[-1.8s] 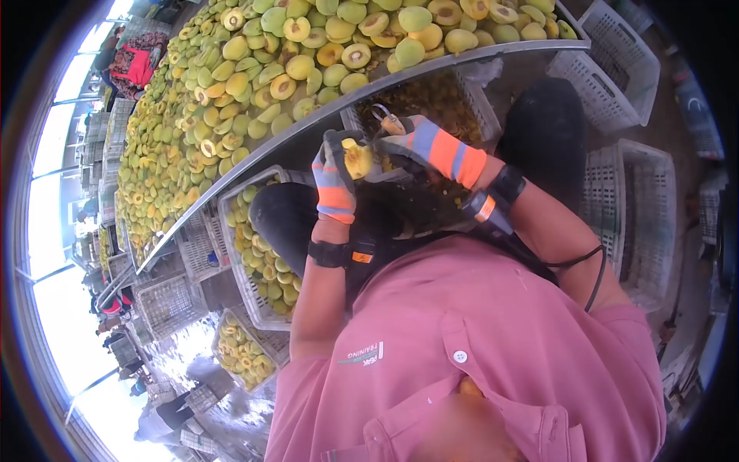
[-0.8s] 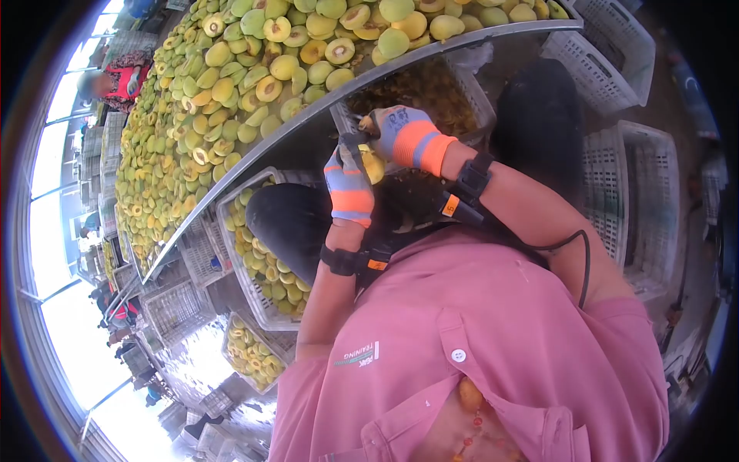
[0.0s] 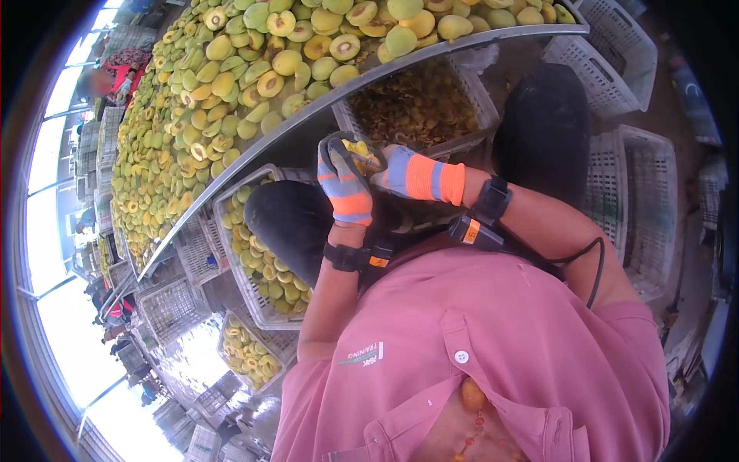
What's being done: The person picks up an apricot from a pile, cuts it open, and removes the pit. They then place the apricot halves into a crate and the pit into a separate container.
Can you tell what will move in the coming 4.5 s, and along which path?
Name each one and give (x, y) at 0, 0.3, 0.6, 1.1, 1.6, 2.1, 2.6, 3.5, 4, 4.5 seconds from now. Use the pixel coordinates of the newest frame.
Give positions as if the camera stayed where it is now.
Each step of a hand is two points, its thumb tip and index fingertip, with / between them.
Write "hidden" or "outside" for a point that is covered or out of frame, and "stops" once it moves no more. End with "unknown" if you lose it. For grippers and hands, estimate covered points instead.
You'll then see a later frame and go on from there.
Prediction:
wooden-handled pitting knife: (376, 163) (377, 164) (381, 110) (373, 113) (338, 156) (377, 127) (382, 113) (370, 111) (372, 131) (370, 145)
yellow apricot half: (359, 154) (353, 151) (354, 157) (362, 174) (293, 205) hidden hidden hidden hidden hidden
yellow-green apricot half: (303, 76) (303, 76) (303, 76) (303, 76) (303, 76) (303, 76) (302, 68) (340, 114) (353, 121) (360, 135)
left hand: (337, 143)/(352, 137) (342, 149)/(356, 139) (315, 151)/(347, 132) (335, 156)/(350, 156) (260, 199)/(284, 181) (214, 248)/(205, 242) (309, 77)/(293, 70) (317, 105)/(327, 97) (345, 108)/(348, 99) (357, 114)/(366, 113)
right hand: (370, 178)/(372, 173) (380, 179)/(376, 189) (373, 126)/(369, 136) (369, 125)/(381, 120) (328, 183)/(331, 161) (377, 139)/(386, 130) (384, 130)/(390, 120) (359, 128)/(360, 125) (367, 149)/(369, 150) (384, 158)/(380, 174)

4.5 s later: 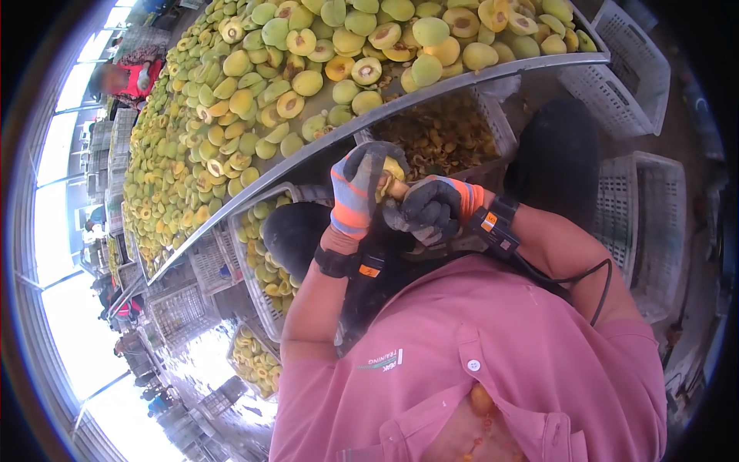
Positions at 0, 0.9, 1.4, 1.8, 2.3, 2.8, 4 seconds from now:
wooden-handled pitting knife: (398, 189) (421, 146) (403, 154) (412, 141) (415, 134) (413, 134) (407, 162)
yellow apricot half: hidden hidden (296, 120) (301, 112) (388, 133) (385, 151) (395, 151)
left hand: (385, 156)/(394, 154) (283, 139)/(262, 132) (281, 137)/(272, 135) (308, 116)/(297, 113) (390, 155)/(379, 131) (383, 147)/(375, 131) (386, 144)/(393, 133)
right hand: (411, 203)/(407, 218) (407, 146)/(402, 153) (399, 181)/(384, 173) (393, 152)/(402, 161) (401, 134)/(400, 159) (390, 148)/(394, 145) (401, 181)/(403, 178)

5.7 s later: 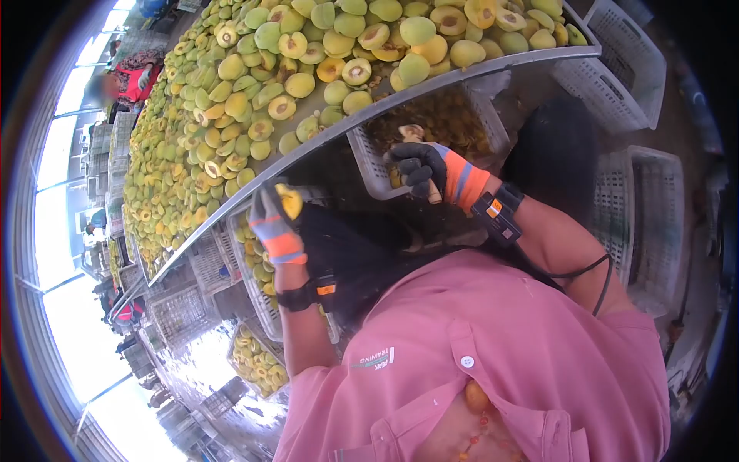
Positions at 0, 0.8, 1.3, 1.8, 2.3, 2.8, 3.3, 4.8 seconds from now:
wooden-handled pitting knife: (415, 142) (402, 148) (396, 131) (394, 141) (400, 151) (394, 162) (407, 184) (404, 109)
yellow-green apricot half: (282, 107) (288, 99) (334, 138) (374, 138) (377, 141) (382, 148) (388, 163) hidden
yellow apricot half: (300, 84) (300, 84) (300, 84) (300, 84) (300, 84) (300, 84) (300, 84) (366, 111)
left hand: (271, 188)/(277, 181) (303, 96)/(284, 95) (329, 131)/(332, 125) (357, 122)/(367, 115) (380, 136)/(378, 120) (370, 133)/(378, 129) (401, 159)/(407, 151) (348, 140)/(357, 108)
right hand: (398, 149)/(401, 159) (385, 158)/(398, 168) (380, 145)/(388, 153) (385, 161)/(394, 169) (389, 169)/(399, 179) (384, 178)/(392, 176) (403, 199)/(399, 213) (387, 123)/(394, 140)

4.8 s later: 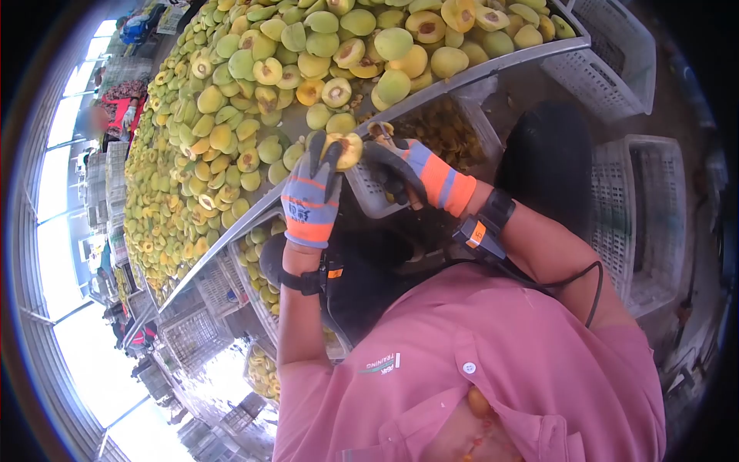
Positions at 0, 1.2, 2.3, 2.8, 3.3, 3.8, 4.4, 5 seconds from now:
wooden-handled pitting knife: (385, 137) (394, 168) (386, 191) (392, 207) (392, 210) (392, 215) (386, 226) (385, 210)
yellow apricot half: (343, 150) (356, 179) (367, 174) (374, 198) (370, 197) (378, 207) (364, 202) (366, 188)
left hand: (332, 173)/(336, 141) (363, 169)/(361, 158) (360, 171)/(364, 160) (369, 187)/(376, 180) (362, 188)/(367, 176) (376, 185)/(384, 188) (355, 211)/(356, 188) (365, 188)/(362, 172)
right hand: (368, 156)/(378, 170) (386, 188)/(391, 192) (389, 218)/(386, 212) (401, 237)/(403, 231) (394, 238)/(401, 236) (395, 241)/(400, 238) (392, 242)/(389, 257) (387, 229)/(392, 244)

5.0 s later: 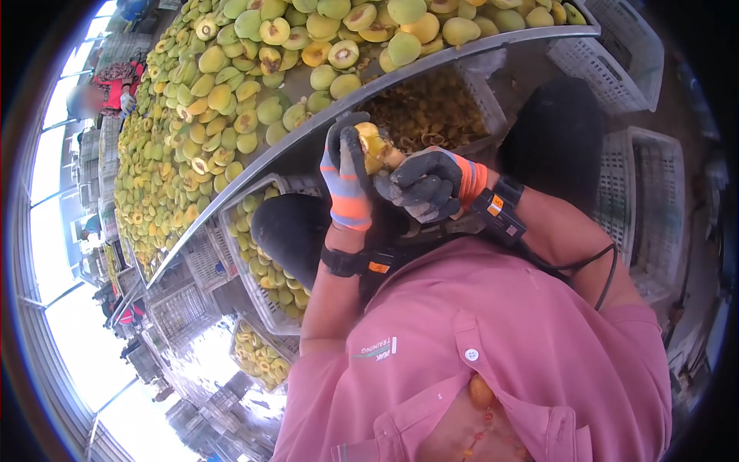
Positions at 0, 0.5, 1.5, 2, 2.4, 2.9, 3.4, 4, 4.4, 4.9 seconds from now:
wooden-handled pitting knife: (394, 158) (394, 137) (392, 152) (411, 106) (388, 118) (395, 120) (387, 125) (386, 136) (387, 134) (387, 147)
yellow apricot half: (369, 147) (355, 161) hidden hidden hidden hidden hidden hidden hidden hidden
green-skinned apricot half: (323, 77) (323, 77) (323, 77) (296, 69) (346, 115) (373, 141) (354, 129) (372, 134) (369, 138) (359, 135)
left hand: (372, 138)/(369, 123) (328, 142)/(357, 145) (305, 93)/(293, 85) (288, 70)/(291, 62) (320, 101)/(340, 94) (379, 134)/(372, 109) (346, 118)/(344, 107) (355, 123)/(365, 115) (351, 123)/(360, 115) (371, 121)/(362, 115)
right hand: (395, 178)/(399, 195) (376, 152)/(382, 153) (391, 163)/(389, 169) (400, 116)/(403, 128) (379, 130)/(374, 128) (380, 142)/(381, 137) (370, 137)/(377, 150) (383, 154)/(382, 145) (391, 153)/(392, 139) (387, 165)/(388, 158)

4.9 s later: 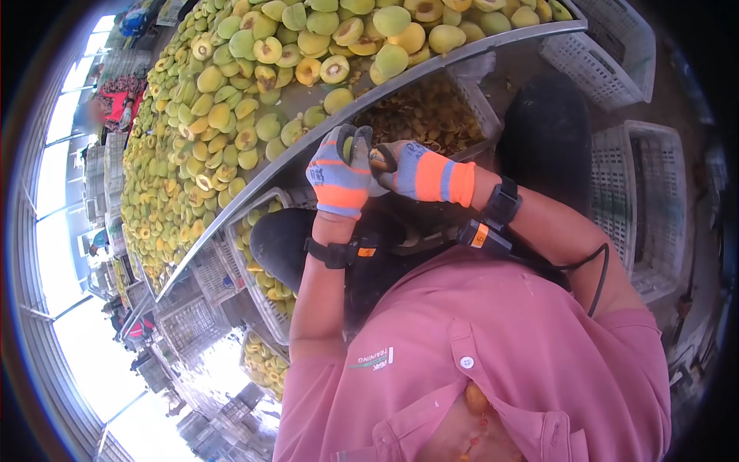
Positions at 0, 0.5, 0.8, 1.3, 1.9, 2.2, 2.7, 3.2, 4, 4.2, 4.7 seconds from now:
wooden-handled pitting knife: (379, 159) (376, 159) (380, 163) (392, 164) (382, 168) (393, 195) (376, 182) (398, 134) (397, 120) (389, 125) (374, 121)
green-skinned apricot half: (350, 150) (359, 160) (354, 150) (366, 152) (355, 151) (355, 184) (360, 166) hidden hidden hidden hidden
brown-spotted apricot half: hidden hidden hidden hidden hidden hidden hidden hidden hidden (267, 78) (315, 124)
left hand: (360, 135)/(352, 130) (348, 136)/(359, 133) (354, 135)/(361, 131) (375, 138)/(382, 137) (354, 142)/(362, 130) (367, 168)/(375, 152) (342, 145)/(362, 143) (226, 235)/(222, 228) (263, 70)/(250, 72) (272, 79)/(267, 82) (295, 116)/(305, 110)
right hand: (380, 177)/(381, 170) (380, 181)/(378, 176) (381, 179)/(381, 173) (395, 186)/(398, 187) (396, 206)/(380, 202) (397, 223)/(384, 225) (382, 200)/(385, 209) (384, 138)/(388, 149) (382, 128)/(393, 142) (375, 133)/(387, 150) (371, 140)/(366, 122)

